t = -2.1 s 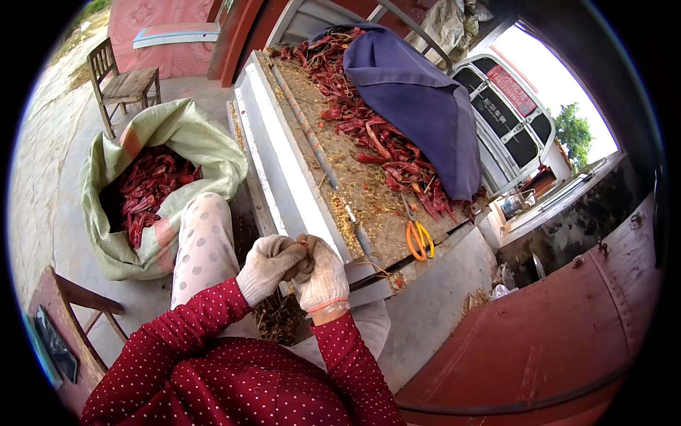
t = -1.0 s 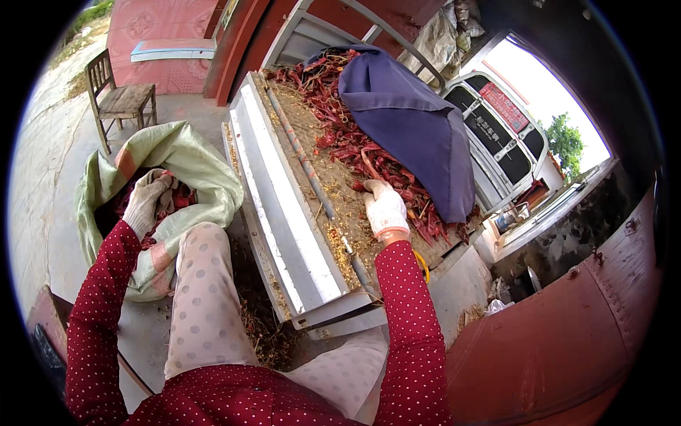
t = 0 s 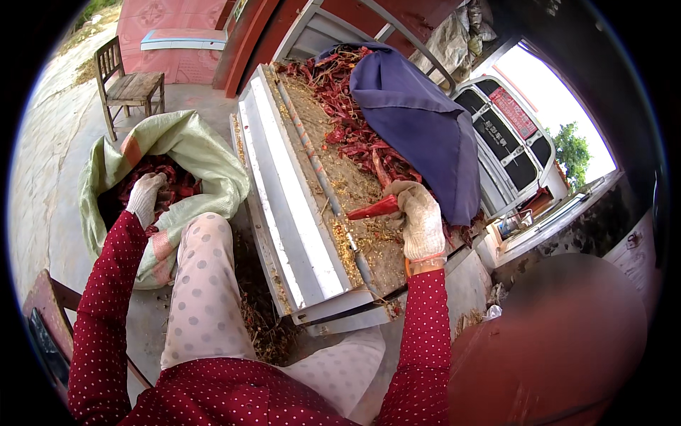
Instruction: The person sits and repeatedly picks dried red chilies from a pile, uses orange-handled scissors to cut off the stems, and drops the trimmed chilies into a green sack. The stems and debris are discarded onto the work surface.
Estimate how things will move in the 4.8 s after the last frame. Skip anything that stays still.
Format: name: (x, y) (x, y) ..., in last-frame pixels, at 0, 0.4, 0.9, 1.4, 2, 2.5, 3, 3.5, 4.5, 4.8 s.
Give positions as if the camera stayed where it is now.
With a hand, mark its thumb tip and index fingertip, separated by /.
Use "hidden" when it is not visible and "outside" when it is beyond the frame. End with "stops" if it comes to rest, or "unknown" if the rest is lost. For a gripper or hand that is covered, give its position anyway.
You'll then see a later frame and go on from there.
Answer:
orange-handled scissors: (421, 267) (421, 267) (421, 267) (421, 267) (413, 256) (414, 268) (380, 325) (364, 335) (350, 340) (358, 336)
dried red chili: (373, 210) (320, 273) (325, 279) (318, 280) (321, 281) (320, 283) (323, 288) (320, 291) stops
left hand: (162, 173)/(164, 178) (299, 263)/(309, 244) (319, 290)/(323, 282) (315, 293)/(313, 285) (315, 292)/(312, 292) (317, 293)/(321, 292) (321, 301)/(321, 289) (316, 301)/(315, 286) (316, 304)/(316, 295) (313, 305)/(312, 296)
right hand: (404, 196)/(394, 189) (344, 257)/(333, 252) (333, 273)/(329, 269) (350, 274)/(342, 274) (415, 267)/(422, 261) (419, 280)/(426, 276) (374, 336)/(391, 317) (357, 348)/(376, 335) (339, 340)/(349, 336) (349, 350)/(367, 332)

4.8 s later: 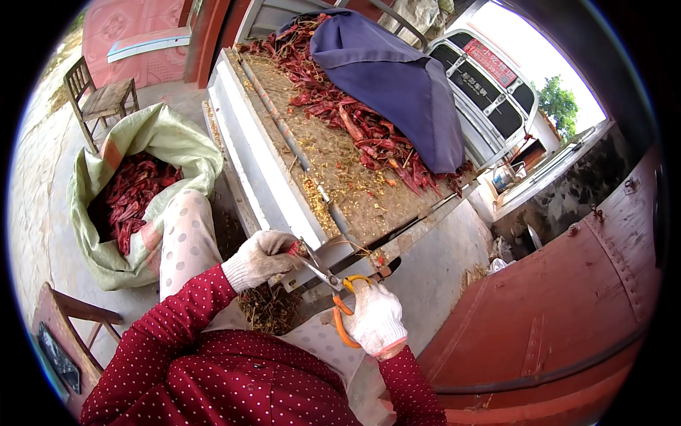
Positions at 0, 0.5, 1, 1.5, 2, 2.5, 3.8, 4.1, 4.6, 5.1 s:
orange-handled scissors: (340, 291) (341, 296) (343, 295) (334, 304) (340, 295) (342, 304) (413, 217) (391, 211) stops
dried red chili: (294, 249) (292, 253) (293, 255) (291, 257) (288, 253) (286, 258) (276, 258) (250, 250) (259, 250) (259, 250)
left hand: (294, 265)/(291, 256) (291, 272)/(293, 261) (292, 270)/(284, 260) (290, 269)/(287, 254) (289, 265)/(290, 254) (288, 273)/(292, 261) (278, 278)/(284, 266) (264, 250)/(262, 250) (277, 243)/(275, 250) (272, 241)/(278, 245)
right hand: (337, 309)/(354, 288) (337, 311)/(350, 295) (339, 312)/(354, 296) (332, 318)/(345, 306) (337, 315)/(355, 296) (345, 319)/(351, 303) (408, 215)/(421, 226) (389, 170)/(393, 166) (383, 172)/(385, 164) (368, 170)/(373, 165)

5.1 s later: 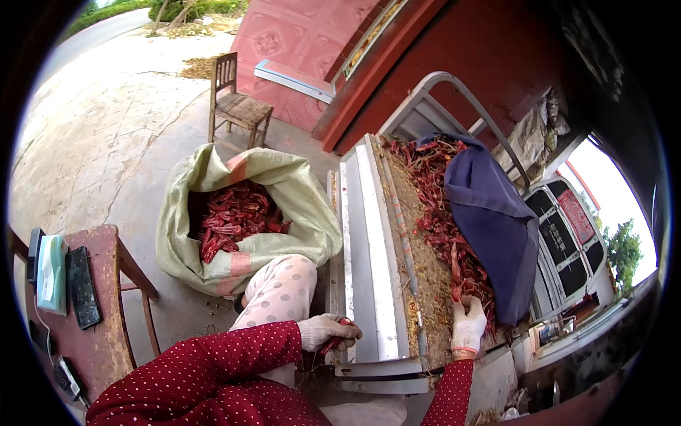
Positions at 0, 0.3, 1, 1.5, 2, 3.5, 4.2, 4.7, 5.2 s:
dried red chili: (337, 333) (335, 329) (338, 341) (347, 331) (343, 324) (364, 348) (344, 318) (341, 320) (330, 310)
curved dried red chili: (459, 295) (392, 322) (357, 335) (360, 337) (356, 331) hidden (353, 326) (351, 327) (340, 316)
dried red chili: hidden hidden hidden hidden hidden hidden (364, 328) (363, 333) (351, 322)
left hand: (353, 331)/(355, 336) (348, 319)/(354, 324) (355, 333)/(360, 336) (355, 347)/(357, 343) (349, 341)/(356, 336) (367, 353)/(369, 341) (357, 341)/(365, 323) (353, 341)/(358, 330) (346, 328)/(348, 317)
right hand: (455, 306)/(459, 303) (386, 334)/(395, 329) (366, 335)/(373, 329) (371, 335)/(366, 334) (404, 337)/(396, 337) (383, 342)/(381, 345) (373, 332)/(374, 323) (375, 328)/(368, 328) (406, 343)/(406, 336)

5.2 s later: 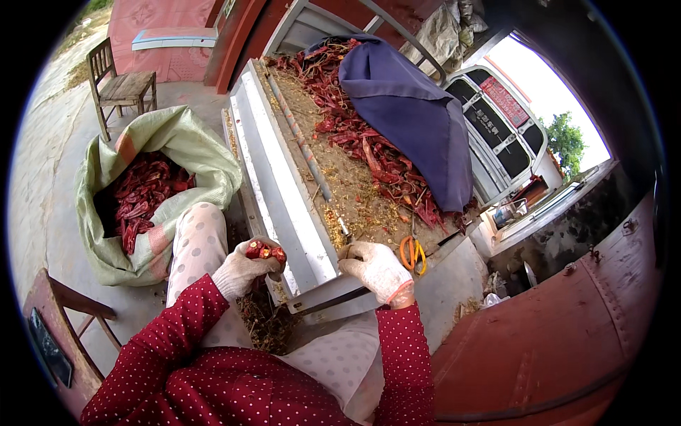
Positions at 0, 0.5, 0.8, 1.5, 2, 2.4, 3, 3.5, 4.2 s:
orange-handled scissors: (412, 247) (412, 247) (412, 247) (412, 247) (412, 247) (416, 252) (422, 268) (352, 298) (335, 313)
dried red chili: (253, 249) (243, 247) (242, 247) (270, 243) (282, 252) hidden hidden hidden hidden
dried red chili: (279, 256) (265, 250) (264, 251) hidden hidden hidden hidden hidden hidden
dried red chili: hidden (383, 187) (385, 181) (304, 269) (309, 261) (317, 260) (315, 258) (305, 261) (300, 264)
left hand: (276, 263)/(275, 252) (260, 264)/(262, 247) (261, 263)/(263, 249) (291, 268)/(297, 251) (302, 280)/(306, 262) (321, 279)/(317, 263) (317, 278)/(313, 259) (305, 277)/(304, 262) (297, 280)/(297, 262)
right hand: (343, 261)/(342, 254) (382, 199)/(384, 186) (384, 191)/(384, 179) (334, 263)/(321, 252) (359, 258)/(359, 242) (423, 257)/(430, 252) (401, 263)/(409, 257) (347, 316)/(367, 297) (332, 325)/(338, 313)

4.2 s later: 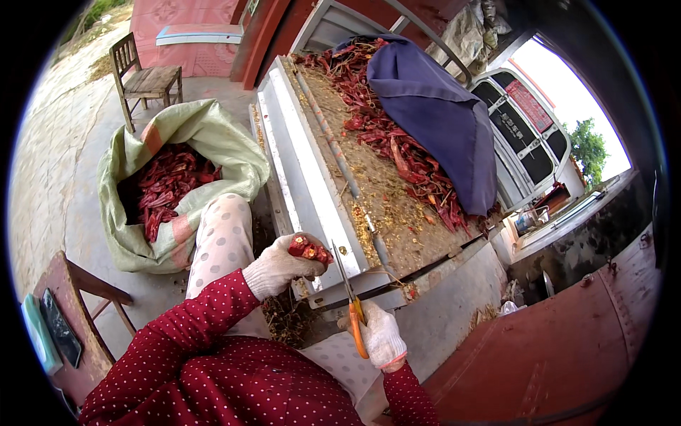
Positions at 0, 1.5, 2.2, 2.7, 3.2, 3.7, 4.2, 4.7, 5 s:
orange-handled scissors: (354, 307) hidden hidden hidden (433, 254) stops
dried red chili: hidden hidden hidden hidden (319, 272) (316, 267) (327, 265) (305, 278) (303, 275)
left hand: (319, 272)/(320, 254) (332, 266)/(328, 269) (338, 273)/(331, 274) (316, 261)/(319, 263) (301, 260)/(313, 252) (321, 279)/(327, 265) (323, 284)/(323, 269) (318, 268)/(321, 269) (318, 265)/(318, 271)
right hand: (351, 319)/(357, 307) (390, 162)/(399, 169) (474, 181)/(462, 189) (484, 221)/(463, 222) (337, 250)/(331, 243) (334, 258)/(336, 252) (337, 250)/(329, 264) (333, 258)/(325, 251) (329, 259)/(326, 257)

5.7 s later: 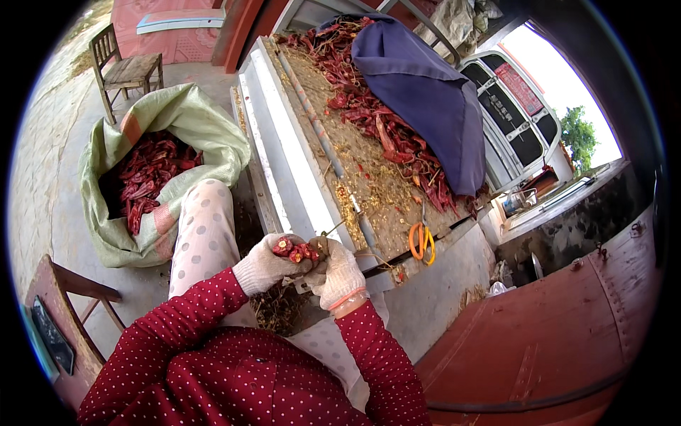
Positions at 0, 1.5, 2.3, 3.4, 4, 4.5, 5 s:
heap of dried red chilies: hidden (451, 168) (451, 168) (428, 176) (422, 179) (405, 179) (405, 188)
left hand: (305, 265)/(304, 256) (249, 170)/(251, 163) (289, 249)/(290, 247) (295, 275)/(291, 273) (296, 275)/(291, 273) (302, 274)/(298, 273) (306, 269)/(302, 268)
right hand: (323, 238)/(313, 243) (427, 190)/(433, 180) (443, 186)/(448, 195) (446, 174)/(456, 165) (432, 161)/(439, 159) (408, 149)/(415, 143) (423, 161)/(432, 152)

